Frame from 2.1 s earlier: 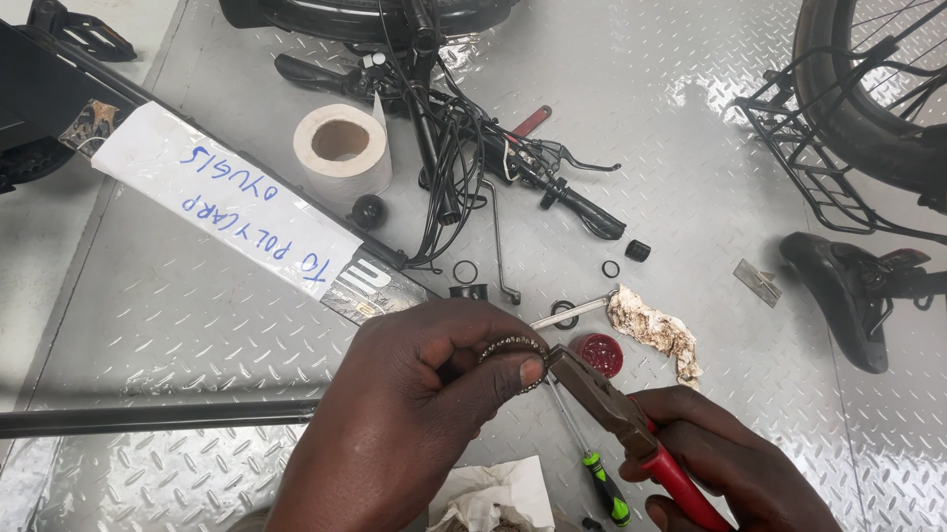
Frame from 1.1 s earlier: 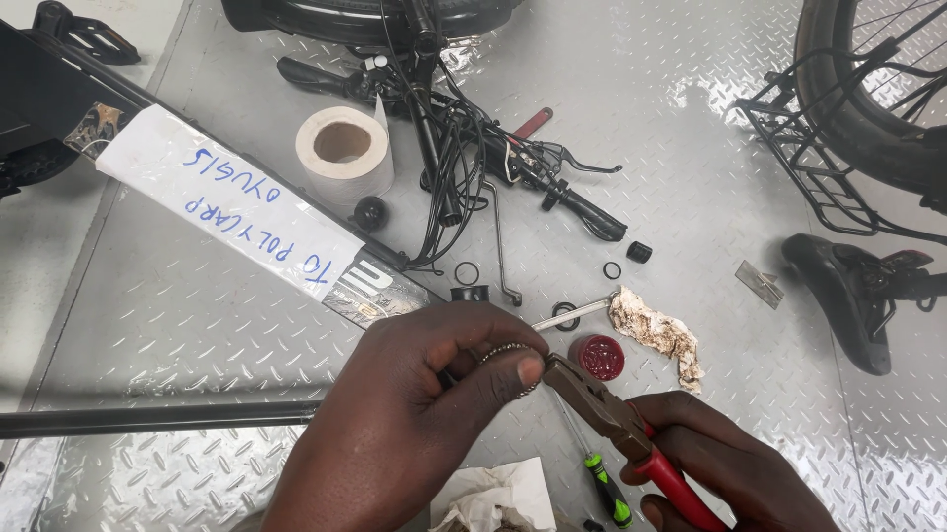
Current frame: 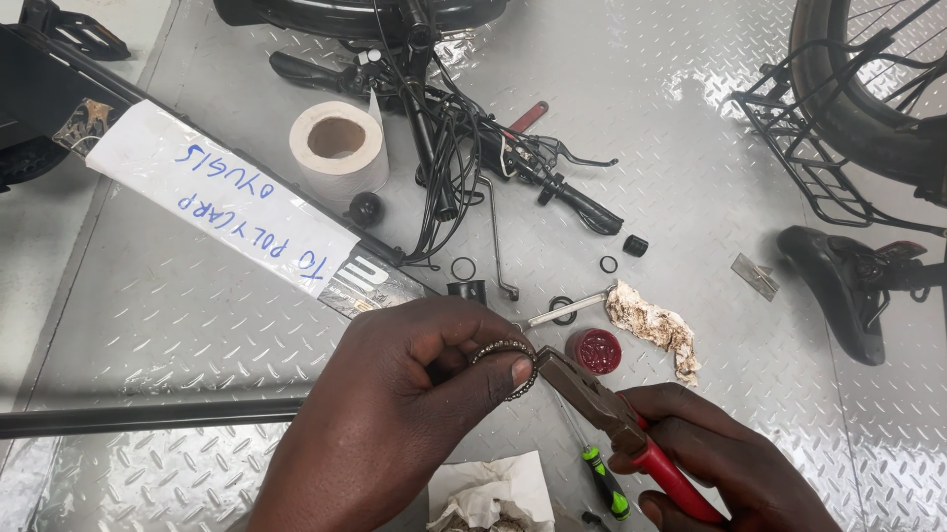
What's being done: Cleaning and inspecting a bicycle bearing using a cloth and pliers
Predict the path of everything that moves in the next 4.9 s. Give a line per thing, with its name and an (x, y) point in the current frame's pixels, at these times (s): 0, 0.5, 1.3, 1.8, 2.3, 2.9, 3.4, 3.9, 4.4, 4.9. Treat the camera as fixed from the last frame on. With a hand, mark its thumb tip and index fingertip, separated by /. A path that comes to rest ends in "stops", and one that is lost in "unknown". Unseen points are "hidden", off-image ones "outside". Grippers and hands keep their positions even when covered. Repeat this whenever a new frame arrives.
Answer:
metal ball bearing ring: (505, 369) (505, 378) (485, 309) (523, 306) (539, 295) (531, 291) (516, 271) (438, 206) (307, 99) outside
red-handled pliers: (627, 434) (631, 439) (600, 359) (538, 404) (553, 423) (553, 423) hidden hidden hidden hidden
stained white paper cloth: (490, 497) (490, 497) (490, 497) (490, 497) (490, 497) (481, 502) (604, 350) (585, 240) (459, 47) outside
left hand: (526, 366)/(528, 378) (532, 372)/(536, 380) (492, 300)/(495, 312) (514, 289)/(539, 306) (535, 298)/(544, 296) (512, 277)/(541, 285) (500, 272)/(524, 258) (483, 228)/(525, 239) (353, 108)/(361, 66) unknown
right hand: (642, 492)/(615, 472) (643, 492)/(618, 485) (597, 415)/(590, 406) (542, 441)/(543, 425) (659, 355)/(658, 349) (509, 496)/(508, 486) (627, 314)/(607, 281) (583, 213)/(574, 222) outside unknown

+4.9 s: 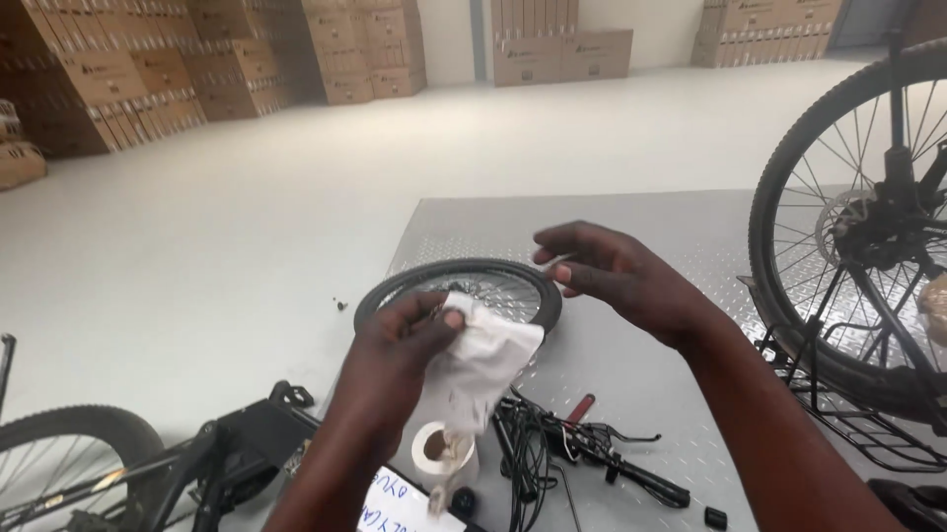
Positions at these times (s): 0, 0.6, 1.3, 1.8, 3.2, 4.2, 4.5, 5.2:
metal ball bearing ring: (469, 357) (477, 243) (527, 229) (495, 265) (462, 416) (469, 440) stops
stained white paper cloth: (473, 377) (569, 288) (539, 266) (512, 297) (480, 441) (441, 462) (478, 479) (453, 459)
left hand: (458, 317)/(461, 303) (478, 222)/(491, 223) (522, 218)/(511, 183) (461, 244)/(527, 221) (438, 405)/(476, 372) (393, 455)/(447, 407) (414, 449)/(448, 404) (420, 446)/(432, 408)
right hand: (555, 277)/(534, 247) (597, 213)/(587, 202) (532, 217)/(532, 205) (499, 250)/(505, 230) (481, 411)/(447, 367) (453, 460)/(432, 390) (470, 438)/(424, 401) (453, 471)/(455, 453)

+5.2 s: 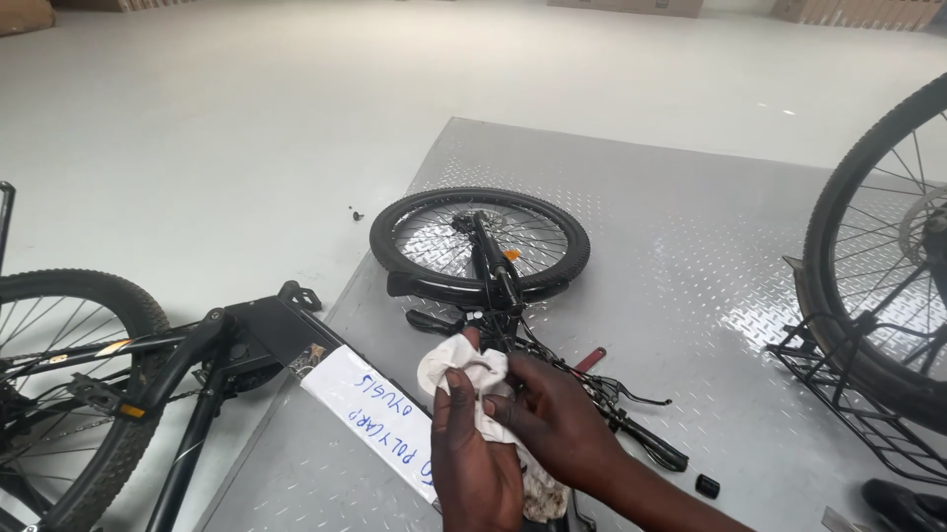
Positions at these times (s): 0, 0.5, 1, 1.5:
metal ball bearing ring: (503, 379) (502, 375) (489, 377) (478, 378)
stained white paper cloth: (485, 393) (499, 390) (522, 400) (496, 405)
left hand: (452, 373)/(465, 335) (485, 375)/(475, 348) (498, 375)/(487, 365) (457, 379)/(457, 365)
right hand: (481, 404)/(483, 386) (494, 369)/(495, 353) (506, 357)/(491, 343) (506, 336)/(479, 335)

